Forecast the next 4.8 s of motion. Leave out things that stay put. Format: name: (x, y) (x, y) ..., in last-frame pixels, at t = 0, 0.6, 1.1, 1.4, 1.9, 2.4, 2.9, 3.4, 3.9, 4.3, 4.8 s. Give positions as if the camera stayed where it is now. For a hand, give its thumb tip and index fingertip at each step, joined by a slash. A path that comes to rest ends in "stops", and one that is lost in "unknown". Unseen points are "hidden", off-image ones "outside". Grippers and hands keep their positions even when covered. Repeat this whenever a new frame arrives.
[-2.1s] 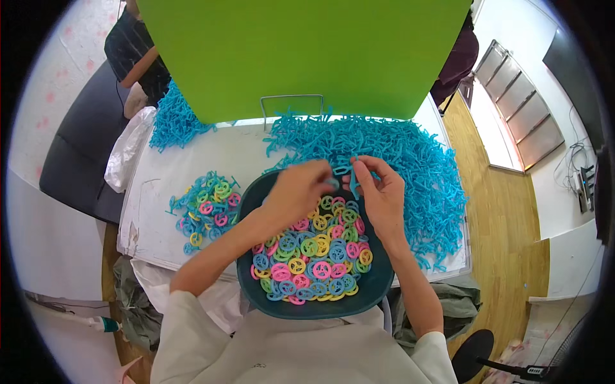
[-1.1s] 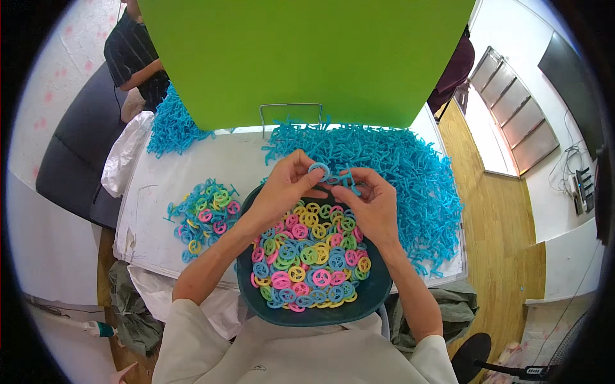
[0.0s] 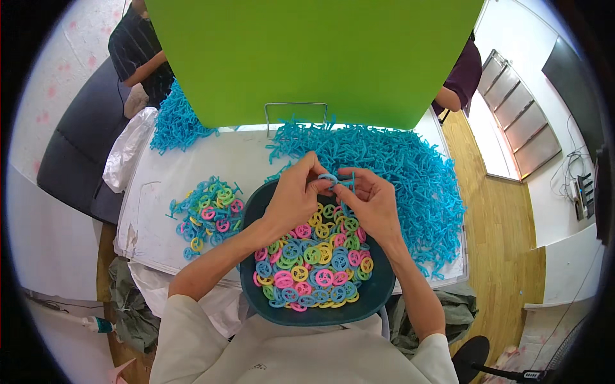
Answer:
teal plastic toy bike frame: (346, 187) (342, 189) (345, 192) (349, 191) (344, 189) (347, 189) (349, 190) (341, 184) (363, 174) (354, 180) (354, 180)
light blue plastic wheel: (327, 180) (331, 174) (339, 182) (339, 182) (332, 175) (336, 177) (340, 178) (329, 174) hidden hidden hidden
left hand: (326, 180)/(322, 178) (327, 177)/(335, 169) (324, 189)/(337, 179) (335, 185)/(346, 175) (327, 173)/(330, 161) (330, 176)/(336, 168) (335, 179)/(341, 172) (323, 166)/(329, 161) (351, 221)/(357, 218) (343, 220)/(351, 214) (327, 173)/(335, 166)
right hand: (337, 189)/(340, 169) (343, 186)/(347, 178) (345, 185)/(352, 163) (352, 179)/(348, 171) (347, 187)/(349, 177) (346, 187)/(349, 178) (348, 185)/(351, 183) (344, 192)/(341, 181) (360, 179)/(363, 166) (353, 184)/(358, 176) (352, 184)/(355, 178)

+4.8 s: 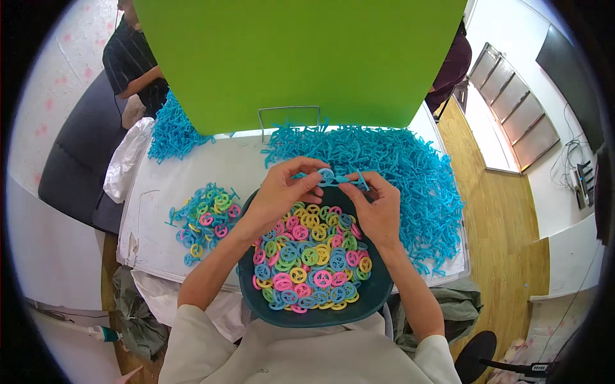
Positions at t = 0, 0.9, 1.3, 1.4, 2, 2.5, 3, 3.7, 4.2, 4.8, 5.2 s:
teal plastic toy bike frame: (348, 180) (340, 189) (347, 183) (347, 184) (351, 182) (344, 179) (295, 185) hidden hidden hidden hidden
light blue plastic wheel: hidden hidden (346, 203) (347, 204) (351, 200) (333, 198) (310, 195) hidden hidden hidden hidden
light blue plastic wheel: (325, 177) (320, 182) (329, 183) (330, 183) (332, 179) (322, 182) (272, 187) hidden hidden hidden hidden
teal plastic toy bike frame: hidden hidden hidden hidden hidden hidden hidden hidden (257, 152) (333, 186) (337, 186)
left hand: (320, 174)/(327, 168) (317, 180)/(321, 180) (318, 184)/(335, 168) (318, 184)/(334, 169) (323, 181)/(333, 170) (320, 190)/(328, 176) (278, 192)/(279, 171) (197, 170)/(195, 156) (247, 156)/(248, 153) (310, 218)/(310, 211) (311, 191)/(313, 180)
right hand: (346, 185)/(349, 178) (336, 192)/(339, 189) (343, 186)/(338, 187) (345, 184)/(338, 186) (346, 180)/(342, 184) (340, 187)/(343, 180) (328, 209)/(326, 187) (328, 200)/(325, 195) (331, 199)/(333, 182) (334, 191)/(338, 181) (344, 192)/(345, 185)

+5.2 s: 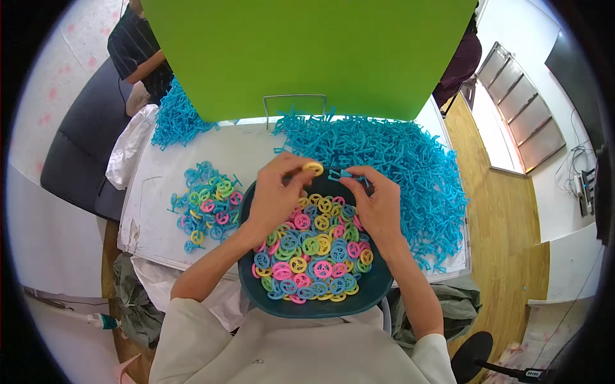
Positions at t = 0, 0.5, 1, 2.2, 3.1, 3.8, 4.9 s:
teal plastic toy bike frame: (341, 176) (336, 187) (340, 181) (343, 178) (347, 182) (347, 186) (346, 181)
yellow plastic wheel: (312, 169) (316, 179) (325, 180) (324, 176) (337, 199) hidden (347, 205)
left hand: (315, 180)/(317, 169) (316, 178)/(315, 172) (316, 176)/(331, 171) (315, 175)/(323, 169) (333, 181)/(337, 175) (327, 177)/(327, 174) (320, 177)/(320, 174)
right hand: (348, 182)/(350, 174) (339, 192)/(339, 182) (339, 187)/(341, 179) (341, 180)/(344, 174) (346, 179)/(348, 168) (347, 175)/(348, 169) (334, 183)/(333, 177)

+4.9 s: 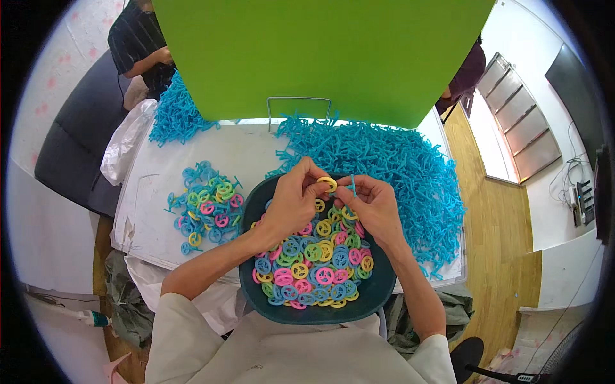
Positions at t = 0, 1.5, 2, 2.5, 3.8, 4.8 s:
teal plastic toy bike frame: (350, 188) (339, 199) (341, 195) (338, 193) hidden hidden
yellow plastic wheel: (350, 212) (329, 224) (337, 216) (336, 214) hidden hidden
teal plastic toy bike frame: hidden hidden hidden hidden (289, 150) (356, 177)
left hand: (324, 183)/(325, 180) (324, 180)/(332, 178) (324, 177)/(331, 177) (321, 174)/(328, 175) (285, 153)/(287, 147) (326, 165)/(333, 158)
right hand: (338, 190)/(337, 183) (337, 192)/(346, 194) (340, 192)/(345, 188) (338, 192)/(338, 180) (350, 183)/(357, 163) (357, 182)/(362, 179)

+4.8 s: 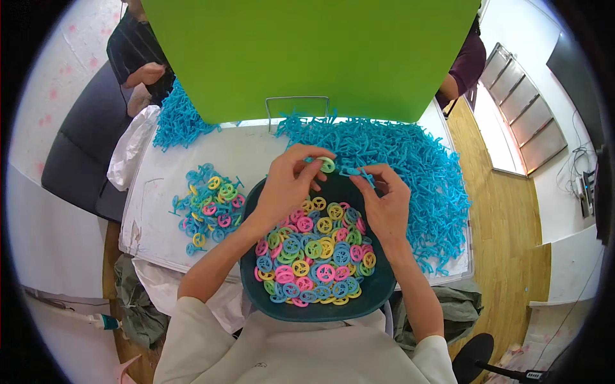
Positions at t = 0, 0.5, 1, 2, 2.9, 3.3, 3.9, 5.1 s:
teal plastic toy bike frame: (356, 173) (346, 188) (355, 175) (357, 176) (373, 175) (367, 172) (359, 178) (350, 181)
green plastic wheel: (326, 165) (329, 174) (336, 173) (335, 173) hidden hidden hidden (343, 202)
left hand: (324, 162)/(331, 155) (332, 176)/(338, 175) (332, 174)/(344, 162) (329, 170)/(343, 165) (331, 214)/(339, 206) (346, 211)/(348, 195) (336, 179)/(332, 171) (329, 170)/(333, 162)
right hand: (356, 178)/(361, 175) (346, 189)/(348, 182) (350, 181)/(350, 180) (352, 179)/(355, 176) (355, 172)/(352, 162) (358, 172)/(357, 164) (348, 182)/(352, 175) (347, 184)/(349, 174)

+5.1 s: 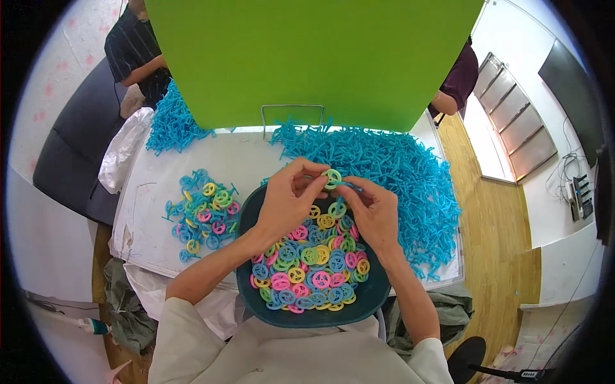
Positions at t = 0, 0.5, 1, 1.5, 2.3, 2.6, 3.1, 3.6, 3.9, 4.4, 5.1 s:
teal plastic toy bike frame: (344, 189) (343, 197) (300, 173) hidden hidden hidden hidden hidden hidden hidden hidden
green plastic wheel: (337, 209) (338, 219) (303, 190) hidden hidden hidden hidden hidden hidden hidden hidden
green plastic wheel: (332, 179) (334, 183) (297, 156) hidden hidden hidden hidden hidden hidden hidden hidden
teal plastic toy bike frame: hidden hidden hidden hidden (332, 168) (352, 175) (349, 181) (342, 192) (349, 184) (350, 187) (351, 180)
yellow plastic wheel: hidden hidden hidden hidden hidden hidden (318, 172) (320, 182) (331, 180) (332, 183) (330, 179)
left hand: (325, 178)/(328, 171) (328, 186)/(332, 177) (291, 152)/(303, 151) (202, 182)/(207, 178) (322, 170)/(323, 163) (322, 200)/(331, 192) (323, 175)/(319, 174) (325, 183)/(323, 185) (327, 178)/(339, 170) (323, 181)/(341, 172) (322, 178)/(336, 169)
right hand: (342, 192)/(343, 182) (342, 192)/(342, 188) (325, 208)/(327, 179) (331, 196)/(331, 188) (354, 178)/(362, 165) (352, 180)/(354, 173) (352, 186)/(356, 181) (345, 194)/(346, 188) (345, 189)/(346, 185) (350, 185)/(345, 186) (349, 183)/(352, 185)

